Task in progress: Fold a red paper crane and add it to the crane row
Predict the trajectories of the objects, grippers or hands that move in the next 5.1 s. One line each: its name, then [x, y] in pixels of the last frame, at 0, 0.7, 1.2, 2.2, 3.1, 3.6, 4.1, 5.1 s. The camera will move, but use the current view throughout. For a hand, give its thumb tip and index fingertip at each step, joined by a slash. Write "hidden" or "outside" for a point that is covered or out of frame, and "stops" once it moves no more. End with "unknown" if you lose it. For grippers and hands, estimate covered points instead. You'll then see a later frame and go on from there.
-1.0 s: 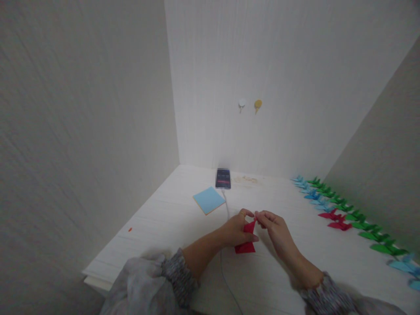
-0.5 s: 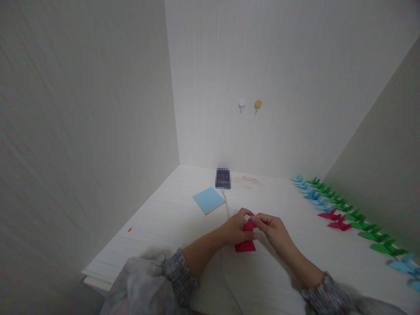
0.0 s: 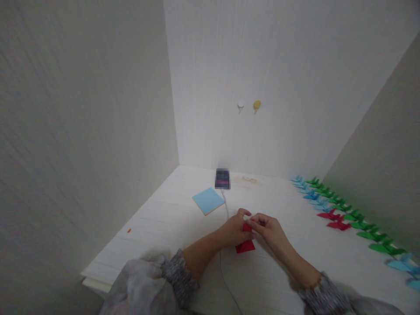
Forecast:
red origami paper: [246, 239] [250, 229] [251, 228] [249, 228] [251, 233] [248, 227] [249, 227] [250, 219]
left hand: [256, 237]/[251, 216] [253, 235]/[247, 217] [258, 237]/[252, 218] [257, 232]/[252, 231] [256, 229]/[248, 234] [254, 227]/[250, 229] [253, 226]/[250, 229] [250, 224]/[247, 211]
right hand: [248, 220]/[250, 226] [251, 216]/[254, 225] [253, 214]/[255, 223] [254, 213]/[253, 225] [249, 219]/[251, 224] [255, 212]/[253, 222] [264, 207]/[259, 220] [256, 219]/[255, 216]

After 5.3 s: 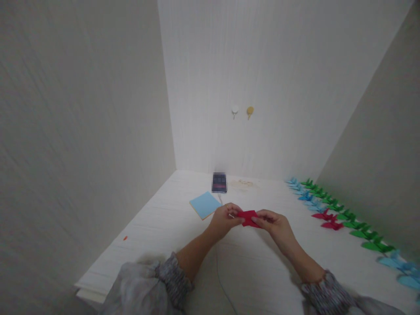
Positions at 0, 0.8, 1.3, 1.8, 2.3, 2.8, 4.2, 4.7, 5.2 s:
left hand: [246, 221]/[243, 214] [243, 218]/[238, 207] [245, 221]/[239, 206] [247, 222]/[238, 209] [248, 225]/[236, 212] [248, 226]/[235, 212] [249, 224]/[233, 211] [249, 224]/[233, 211] [249, 229]/[238, 212]
right hand: [253, 219]/[253, 218] [255, 225]/[249, 225] [252, 220]/[251, 220] [251, 216]/[252, 221] [251, 217]/[251, 221] [252, 217]/[252, 222] [250, 218]/[256, 205] stops

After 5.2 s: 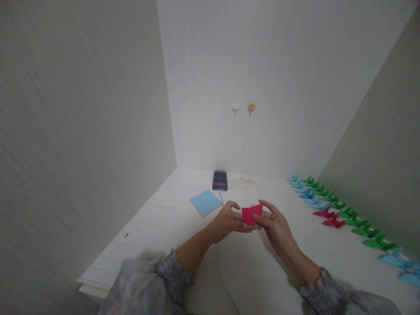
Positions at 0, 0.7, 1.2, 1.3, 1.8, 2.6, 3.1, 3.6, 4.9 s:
red origami paper: [251, 214] [254, 209] [254, 209] [254, 209] [255, 210] [254, 210] [254, 209] [252, 209] [246, 222]
left hand: [249, 226]/[239, 210] [248, 219]/[240, 206] [245, 217]/[241, 213] [244, 217]/[242, 214] [239, 220]/[245, 219] [244, 213]/[243, 224] [247, 214]/[244, 218] [246, 215]/[242, 216] [239, 207]/[239, 211]
right hand: [255, 215]/[259, 201] [257, 211]/[262, 201] [256, 210]/[261, 203] [255, 210]/[261, 204] [256, 210]/[261, 203] [256, 212]/[259, 205] [256, 211]/[260, 206] [253, 211]/[258, 206] [251, 219]/[243, 211]

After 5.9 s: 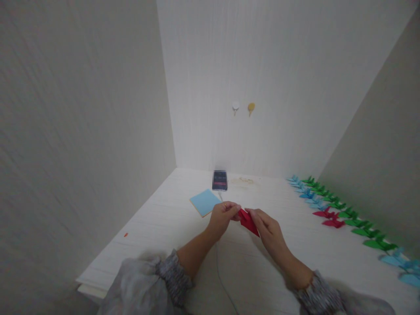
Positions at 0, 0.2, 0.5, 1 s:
right hand: [252, 215]/[243, 210] [249, 214]/[241, 218] stops

